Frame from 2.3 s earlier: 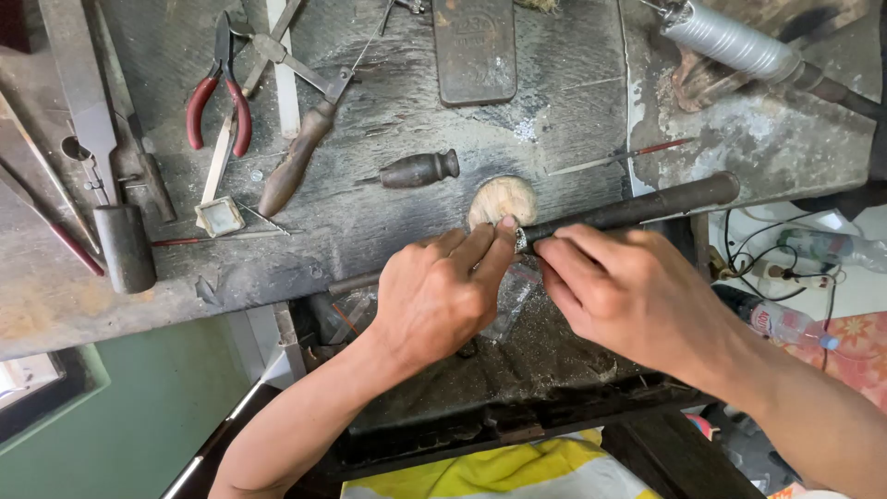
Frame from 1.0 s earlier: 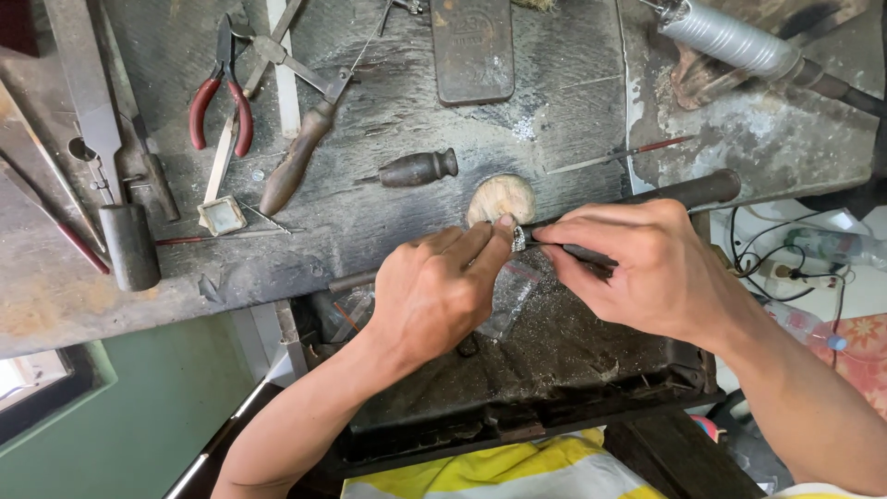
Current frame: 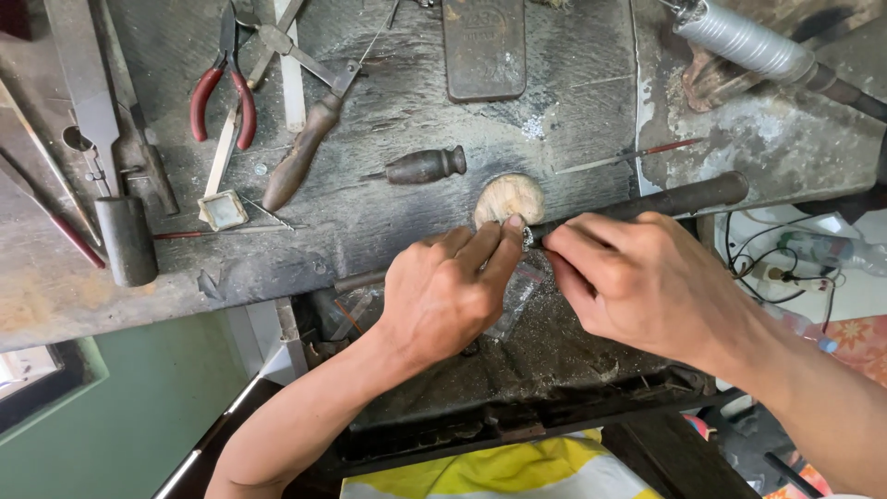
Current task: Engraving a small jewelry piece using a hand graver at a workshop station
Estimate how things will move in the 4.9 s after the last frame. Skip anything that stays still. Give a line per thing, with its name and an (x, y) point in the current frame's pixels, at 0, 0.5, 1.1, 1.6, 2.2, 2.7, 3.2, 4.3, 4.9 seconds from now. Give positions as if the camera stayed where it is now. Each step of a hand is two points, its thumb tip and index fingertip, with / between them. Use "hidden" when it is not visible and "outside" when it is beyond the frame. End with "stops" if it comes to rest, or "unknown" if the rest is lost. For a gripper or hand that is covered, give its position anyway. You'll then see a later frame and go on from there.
hand graver with dark cylindrical handle: (546, 249) (542, 248) (575, 253) (571, 241) (593, 254) (591, 255) (588, 260) (576, 275) (608, 280)
right hand: (555, 254)/(564, 260) (546, 259)/(563, 261) (554, 269)/(558, 256) (554, 264)/(552, 247) (562, 253)/(550, 241) (562, 254)/(551, 233) (556, 257)/(545, 230) (555, 253)/(552, 243) (582, 265)/(580, 236)

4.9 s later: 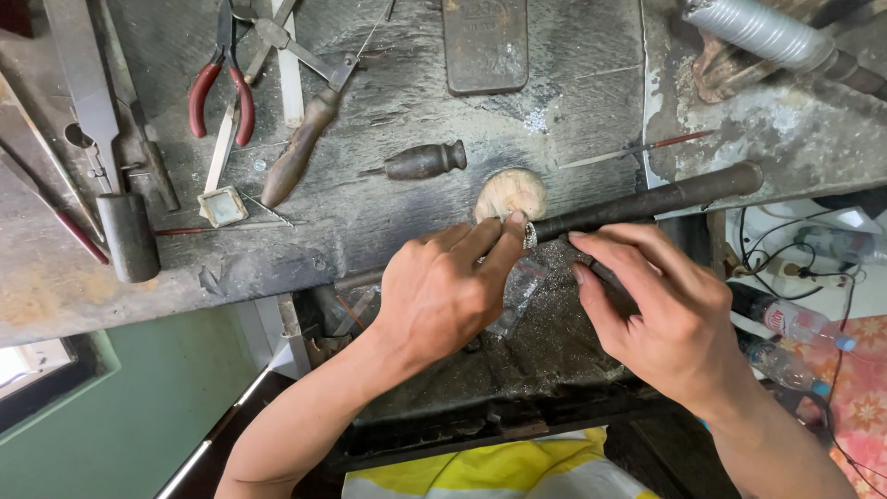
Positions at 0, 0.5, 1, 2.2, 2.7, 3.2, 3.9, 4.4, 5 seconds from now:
small silver ring: (529, 234) (530, 236) (531, 217) (459, 184) (542, 158) (554, 188) stops
long tapered steel ring mandrel: (550, 227) (550, 229) (540, 214) (564, 178) (668, 77) (650, 29) (657, 65) (681, 87) (681, 87)
hand graver with dark cylindrical handle: (607, 281) (602, 271) (624, 203) (732, 166) (811, 130) (800, 103) (761, 128) (632, 234) (614, 234)
left hand: (496, 250)/(516, 220) (510, 250)/(517, 219) (491, 228)/(511, 201) (480, 204)/(455, 165) (569, 180)/(557, 137) (580, 204)/(565, 168) (566, 206)/(570, 179) (562, 206)/(570, 181) (560, 210)/(564, 185)
right hand: (581, 266)/(578, 236) (575, 260)/(570, 236) (575, 217)/(591, 187) (656, 223)/(736, 205) (719, 163)/(787, 160) (703, 129)/(770, 120) (764, 123)/(765, 89) (599, 219)/(594, 200) (588, 214)/(585, 201)

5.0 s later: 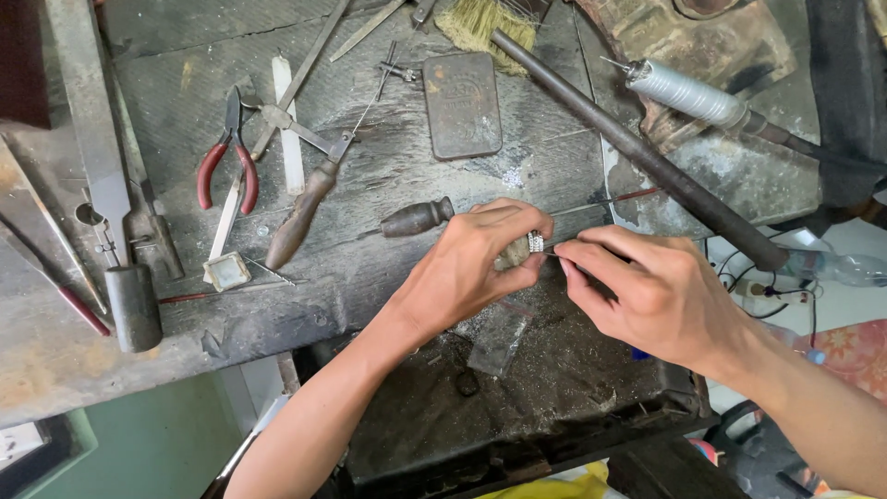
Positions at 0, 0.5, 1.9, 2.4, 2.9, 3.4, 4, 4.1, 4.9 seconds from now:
hand graver with dark cylindrical handle: (592, 279) (559, 248) (552, 254) (576, 267) (551, 251) (585, 277) (571, 284) (580, 266) (588, 274)

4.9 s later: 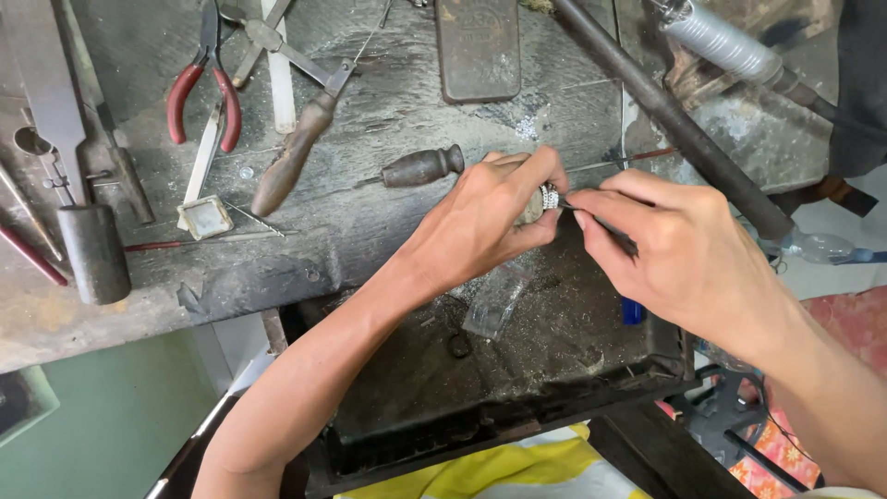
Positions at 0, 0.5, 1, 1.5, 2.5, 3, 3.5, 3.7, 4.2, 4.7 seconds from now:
hand graver with dark cylindrical handle: (610, 230) (618, 221) (611, 220) (567, 203) (592, 206) (611, 228) (618, 219) (611, 222) (603, 186) (598, 223)
right hand: (584, 215)/(570, 196) (586, 206)/(572, 198) (580, 206)/(571, 204) (576, 217)/(601, 220) (585, 207)/(611, 226) (584, 212)/(574, 202) (578, 204)/(572, 203) (577, 207)/(573, 203) (576, 200)/(583, 213) (572, 214)/(577, 213)

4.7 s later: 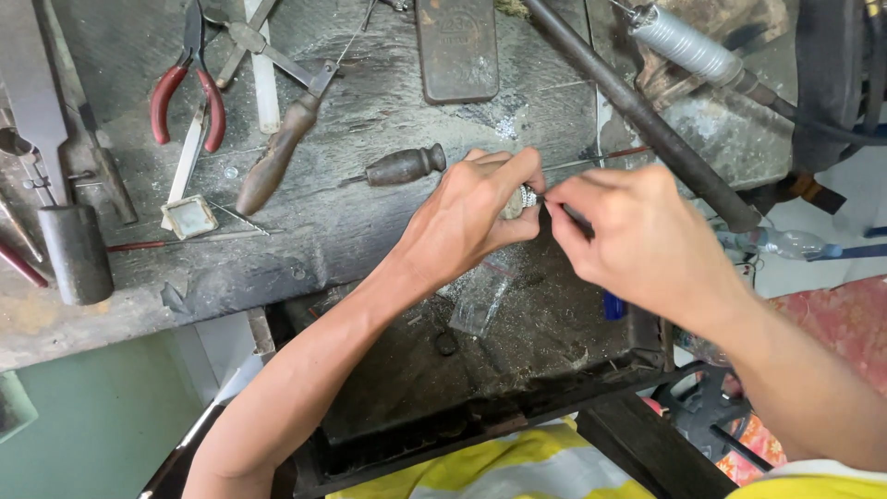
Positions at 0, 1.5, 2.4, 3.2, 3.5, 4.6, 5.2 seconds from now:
small silver ring: (528, 197) (526, 197) (531, 191) (535, 195) (537, 191) (529, 183) (525, 172)
hand graver with dark cylindrical handle: (575, 218) (548, 197) (580, 221) (614, 50) (605, 30) (598, 21) (598, 21)
left hand: (523, 218)/(533, 192) (525, 216)/(533, 190) (520, 221)/(539, 185) (526, 213)/(543, 190) (538, 209)/(551, 182) (538, 204)/(525, 179) (533, 190)/(530, 162)
right hand: (550, 209)/(555, 209) (553, 209)/(555, 207) (578, 233)/(546, 214) (630, 73)/(632, 35) (599, 48)/(591, 14) (594, 123)/(558, 111) (543, 85)/(513, 65)

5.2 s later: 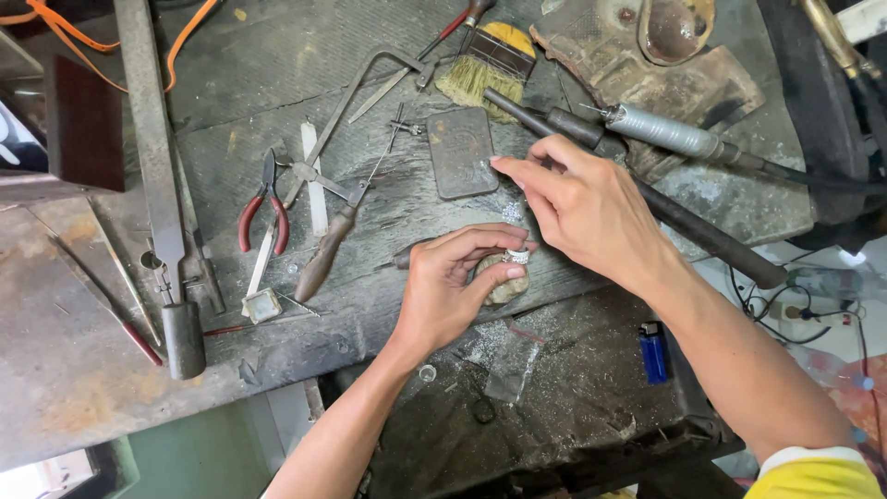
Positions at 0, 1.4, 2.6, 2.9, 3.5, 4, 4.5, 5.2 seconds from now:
small silver ring: (518, 255) (467, 221) (474, 224) (478, 224) (478, 226) (479, 226) (478, 225) (502, 240)
thin needle file with red handle: hidden (533, 207) (535, 214) (532, 219) (533, 219) (529, 220) (535, 228) hidden
left hand: (528, 269)/(522, 247) (472, 230)/(460, 214) (483, 231)/(468, 215) (485, 231)/(470, 215) (487, 232)/(472, 216) (488, 231)/(473, 218) (488, 231)/(474, 215) (512, 249)/(504, 234)
right hand: (530, 183)/(502, 170) (559, 227)/(541, 214) (565, 235)/(545, 225) (564, 238)/(542, 227) (560, 241)/(542, 231) (561, 236)/(543, 230) (569, 246)/(545, 239) (567, 248)/(543, 238)

